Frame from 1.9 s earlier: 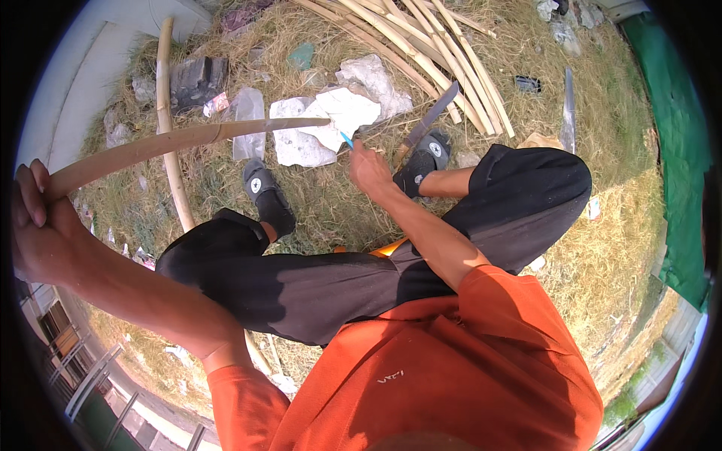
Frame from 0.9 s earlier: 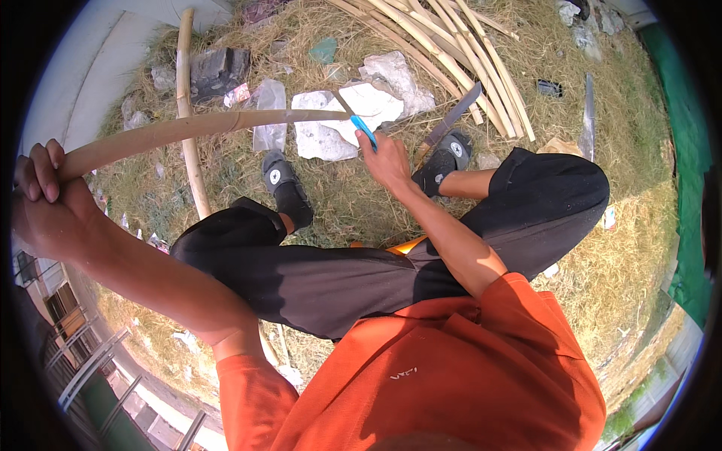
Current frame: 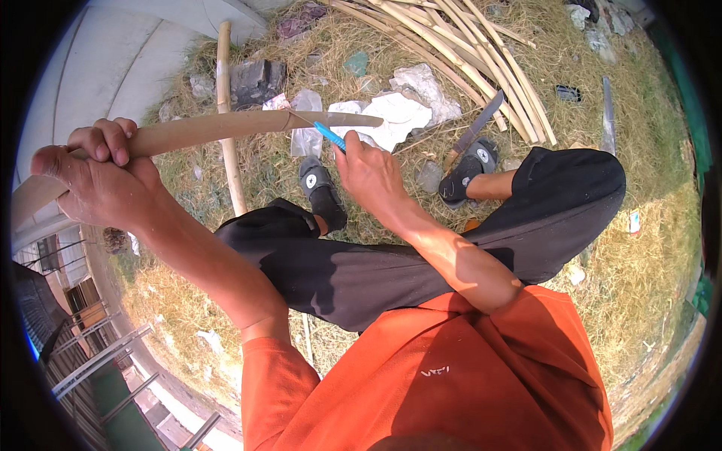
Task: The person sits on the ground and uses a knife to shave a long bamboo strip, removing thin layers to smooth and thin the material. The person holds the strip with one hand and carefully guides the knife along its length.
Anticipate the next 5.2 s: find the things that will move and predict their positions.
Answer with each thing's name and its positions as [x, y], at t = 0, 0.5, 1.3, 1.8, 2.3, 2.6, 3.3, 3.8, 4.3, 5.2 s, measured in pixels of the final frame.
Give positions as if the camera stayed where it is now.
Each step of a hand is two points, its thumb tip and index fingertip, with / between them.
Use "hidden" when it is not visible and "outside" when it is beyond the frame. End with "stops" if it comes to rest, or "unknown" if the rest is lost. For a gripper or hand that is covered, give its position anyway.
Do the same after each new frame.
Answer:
long flat bamboo strip: [169, 136] [171, 150] [202, 149] [203, 149] [193, 155] [166, 154] [168, 175] [185, 164] [196, 151] [177, 167]
blue-handled knife: [322, 130] [317, 119] [380, 137] [399, 137] [392, 137] [394, 118] [349, 146] [373, 133] [390, 136] [317, 131]
left hand: [41, 168]/[82, 140] [43, 205]/[66, 156] [31, 195]/[72, 187] [32, 223]/[69, 193] [42, 237]/[71, 194] [46, 232]/[59, 181] [45, 244]/[61, 186] [43, 246]/[66, 185] [46, 227]/[60, 190] [47, 273]/[62, 200]
right hand: [344, 158]/[357, 156] [341, 152]/[355, 149] [390, 152]/[399, 156] [399, 148]/[406, 153] [403, 151]/[410, 158] [405, 137]/[417, 147] [356, 171]/[371, 176] [373, 156]/[385, 161] [393, 148]/[402, 155] [343, 162]/[356, 169]

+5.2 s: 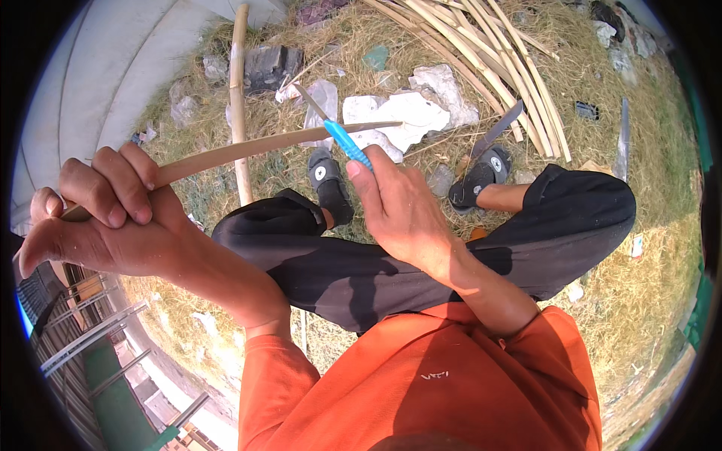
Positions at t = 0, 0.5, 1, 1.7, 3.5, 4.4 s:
long flat bamboo strip: [180, 169] [188, 180] [202, 190] [202, 190] [219, 143] [197, 141]
blue-handled knife: [334, 130] [353, 149] [344, 154] [350, 154] [398, 123] [399, 119]
left hand: [43, 285]/[53, 213] [44, 285]/[67, 230] [70, 344]/[77, 261] [60, 339]/[70, 253] [41, 245]/[78, 187] [42, 216]/[76, 175]
right hand: [359, 166]/[372, 173] [370, 181]/[386, 184] [369, 188]/[384, 190] [375, 185]/[390, 185] [405, 136]/[414, 140] [405, 131]/[414, 133]

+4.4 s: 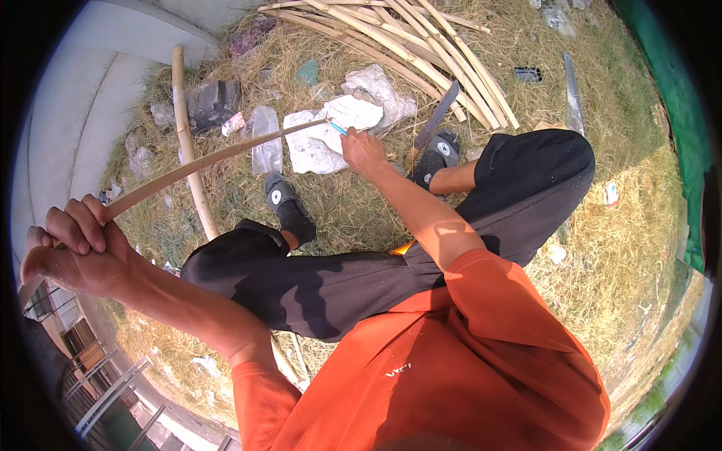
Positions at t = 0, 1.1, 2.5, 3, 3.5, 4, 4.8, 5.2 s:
long flat bamboo strip: [141, 193] [142, 209] [139, 229] [147, 233] [154, 236] [152, 232] [146, 207] [142, 150]
blue-handled knife: [336, 127] [357, 146] [280, 174] [285, 181] [297, 181] [311, 176] [359, 146] [334, 144]
right hand: [344, 137]/[354, 138] [362, 157]/[373, 160] [299, 200]/[315, 194] [305, 205]/[322, 204] [316, 205]/[330, 197] [326, 193]/[339, 190] [362, 159]/[372, 163] [339, 155]/[350, 160]

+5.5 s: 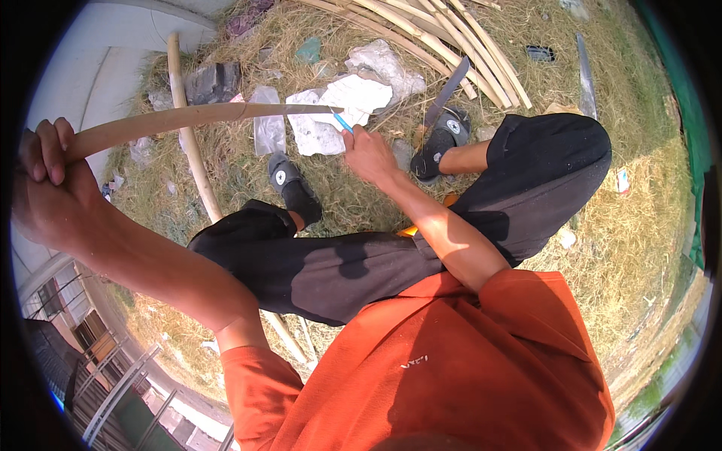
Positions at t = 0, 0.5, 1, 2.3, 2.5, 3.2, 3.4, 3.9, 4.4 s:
long flat bamboo strip: [130, 129] [100, 114] [127, 52] [98, 110] [102, 112] [42, 173] [67, 204] hidden hidden
blue-handled knife: [341, 121] [345, 109] [367, 116] [324, 109] [376, 124] [315, 88] [320, 54] hidden outside
right hand: [347, 133]/[356, 140] [350, 122]/[360, 126] [364, 121]/[377, 125] [325, 121]/[344, 126] [372, 127]/[385, 131] [302, 97]/[299, 119] [300, 57]/[278, 82] unknown

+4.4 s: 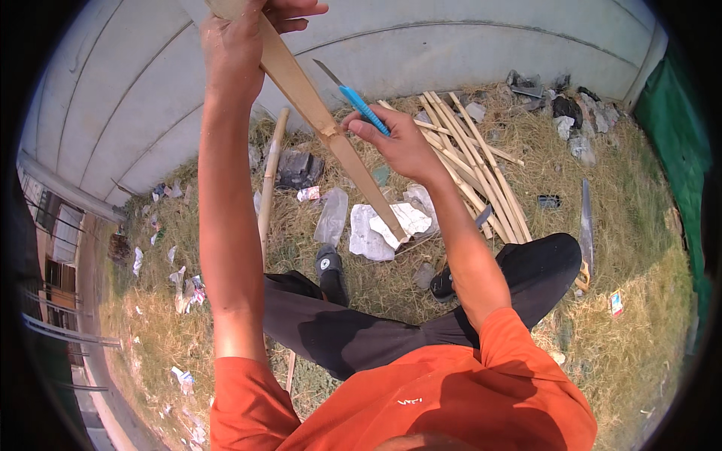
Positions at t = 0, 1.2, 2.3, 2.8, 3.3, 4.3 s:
long flat bamboo strip: [282, 68] [262, 174] [214, 210] [201, 221] [195, 226] [257, 215]
blue-handled knife: [352, 97] [330, 215] [349, 224] [352, 229] [310, 234] [423, 258]
left hand: outside [163, 103]/[183, 154] [99, 181]/[114, 223] [63, 200]/[98, 240] [56, 250]/[115, 257] [89, 258]/[177, 231]
right hand: [357, 120]/[352, 121] [350, 251]/[362, 247] [360, 253]/[370, 256] [367, 246]/[372, 250] [338, 264]/[341, 264] [421, 271]/[426, 275]

